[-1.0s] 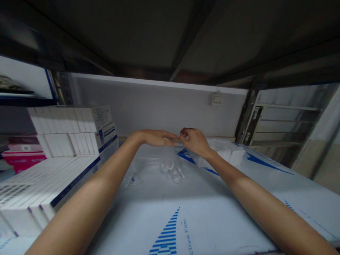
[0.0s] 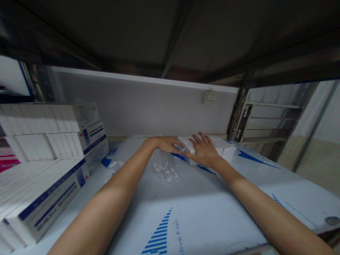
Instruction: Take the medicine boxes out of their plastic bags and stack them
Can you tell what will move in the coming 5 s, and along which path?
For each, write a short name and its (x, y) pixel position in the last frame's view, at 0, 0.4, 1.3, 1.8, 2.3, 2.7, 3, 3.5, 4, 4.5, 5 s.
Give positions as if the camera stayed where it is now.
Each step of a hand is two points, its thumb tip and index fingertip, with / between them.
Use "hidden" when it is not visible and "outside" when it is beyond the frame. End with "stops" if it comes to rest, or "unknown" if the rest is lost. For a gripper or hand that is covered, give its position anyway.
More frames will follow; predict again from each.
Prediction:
wrapped bundle of white and blue medicine boxes: (189, 150) (188, 150) (199, 169) (199, 169) (199, 169) (197, 168) (196, 158) (203, 133) (200, 107) (66, 128) (9, 154)
clear plastic bag: (188, 149) (186, 149) (196, 166) (196, 161) (195, 166) (191, 173) (195, 171) (198, 160) (187, 151) stops
left hand: (181, 154)/(183, 148) (171, 142)/(174, 141) (192, 167)/(202, 156) (201, 148)/(190, 145) (179, 163)/(184, 157) (179, 170)/(182, 153) (177, 167)/(178, 150) (185, 157)/(185, 144) (188, 133)/(189, 104) outside outside
right hand: (183, 152)/(190, 140) (187, 154)/(188, 141) (211, 170)/(189, 146) (207, 154)/(199, 148) (195, 154)/(193, 155) (191, 174)/(182, 156) (190, 166)/(185, 149) (218, 121)/(215, 116) (212, 98)/(221, 84) (25, 67)/(62, 56) outside

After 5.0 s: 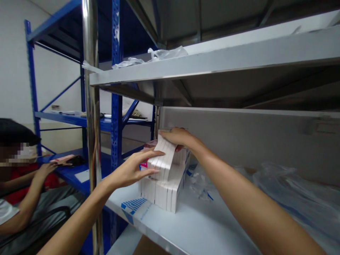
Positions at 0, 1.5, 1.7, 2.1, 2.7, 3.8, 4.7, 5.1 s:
wrapped bundle of white and blue medicine boxes: (165, 154) (160, 162) stops
clear plastic bag: (279, 188) (279, 188) (294, 194) (309, 185) (301, 189) (242, 183) (233, 163) (218, 175)
left hand: (159, 170)/(164, 154) (264, 177)/(259, 173) (274, 182)/(261, 172) (278, 179)/(272, 166) (264, 169)/(249, 165) (241, 165)/(241, 150) (222, 130)/(224, 129) (220, 144)/(217, 140)
right hand: (157, 133)/(165, 141) (278, 161)/(268, 155) (296, 172)/(279, 165) (308, 140)/(299, 133) outside (264, 171)/(250, 149) (260, 145)/(253, 141) (248, 159)/(240, 146)

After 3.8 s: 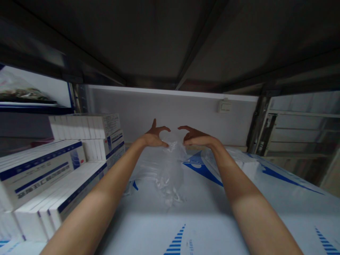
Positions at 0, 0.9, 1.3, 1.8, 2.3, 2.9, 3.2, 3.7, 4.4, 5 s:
clear plastic bag: (173, 161) (163, 146) (148, 161) (168, 165) (160, 163) (160, 171) (160, 172) (162, 173) (157, 181) (165, 174)
left hand: (167, 146)/(170, 131) (149, 112)/(153, 111) (147, 128)/(148, 123) (148, 150)/(148, 130) (147, 131)/(145, 125) (149, 149)/(146, 147) (153, 157)/(148, 146) (157, 143)/(156, 135) (155, 163)/(153, 157) (173, 149)/(175, 143)
right hand: (184, 147)/(178, 130) (176, 123)/(175, 120) (171, 140)/(169, 127) (176, 134)/(173, 133) (178, 140)/(178, 135) (174, 155)/(175, 147) (175, 155)/(176, 147) (168, 140)/(166, 136) (156, 159)/(163, 153) (190, 142)/(189, 138)

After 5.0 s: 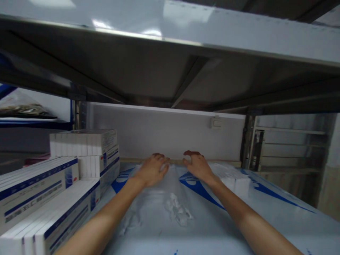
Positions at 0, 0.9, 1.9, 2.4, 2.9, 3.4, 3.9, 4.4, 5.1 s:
wrapped bundle of white and blue medicine boxes: (223, 177) (217, 177) (226, 205) (224, 206) (226, 206) (220, 204) (220, 206) (225, 208) (225, 181)
clear plastic bag: (222, 175) (214, 175) (227, 207) (226, 207) (226, 210) (220, 203) (219, 208) (226, 214) (222, 201)
left hand: (168, 165)/(170, 160) (206, 221)/(205, 212) (202, 217)/(228, 205) (204, 214)/(215, 192) (212, 232)/(210, 227) (210, 221)/(203, 207) (208, 219)/(208, 200) (205, 216)/(205, 200) (205, 215)/(202, 204)
right hand: (185, 158)/(184, 154) (206, 180)/(204, 165) (229, 211)/(200, 183) (225, 196)/(206, 178) (228, 205)/(210, 192) (225, 196)/(229, 187) (222, 214)/(202, 183) (216, 220)/(195, 186) (236, 184)/(219, 160)

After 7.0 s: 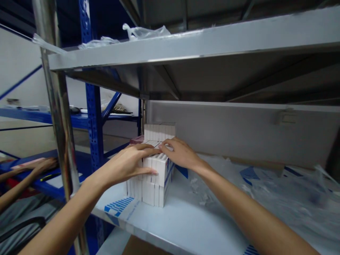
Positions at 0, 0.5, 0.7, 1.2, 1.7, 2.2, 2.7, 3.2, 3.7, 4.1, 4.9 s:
clear plastic bag: (290, 195) (290, 195) (290, 195) (300, 202) (321, 193) (324, 192) (322, 187) (305, 185) (299, 184) (305, 186) (281, 181)
left hand: (158, 171)/(163, 150) (181, 167)/(182, 151) (231, 186)/(226, 178) (262, 197)/(251, 195) (267, 204)/(275, 194) (269, 204)/(273, 196) (264, 196)/(267, 195) (252, 188)/(263, 182) (255, 186)/(251, 171) (258, 173)/(256, 174) (255, 174)/(234, 152)
right hand: (160, 145)/(161, 147) (183, 146)/(178, 142) (224, 159)/(217, 156) (269, 193)/(256, 183) (302, 172)/(292, 170) (304, 157)/(290, 152) (306, 150)/(294, 135) (294, 141)/(288, 131) (301, 143)/(291, 129) (280, 132)/(276, 128) (270, 140)/(275, 136)

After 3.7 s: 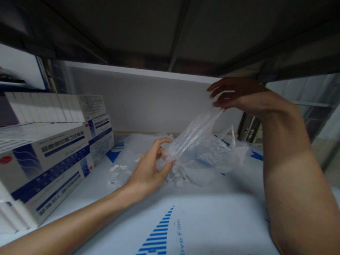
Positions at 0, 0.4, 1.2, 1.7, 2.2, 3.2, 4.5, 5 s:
clear plastic bag: (205, 149) (204, 151) (192, 149) (179, 147) (189, 147) (192, 164) (149, 154) (148, 157)
left hand: (173, 160)/(173, 144) (172, 145)/(172, 146) (170, 146)/(159, 126) (153, 136)/(155, 133) (159, 147)/(159, 136) (174, 162)/(176, 158) (142, 122)/(140, 122) unknown
right hand: (214, 106)/(209, 93) (194, 93)/(194, 90) (194, 109)/(199, 104) (201, 152)/(195, 137) (226, 138)/(220, 127) (201, 126)/(193, 121) (168, 133)/(169, 135) (155, 130)/(153, 131)

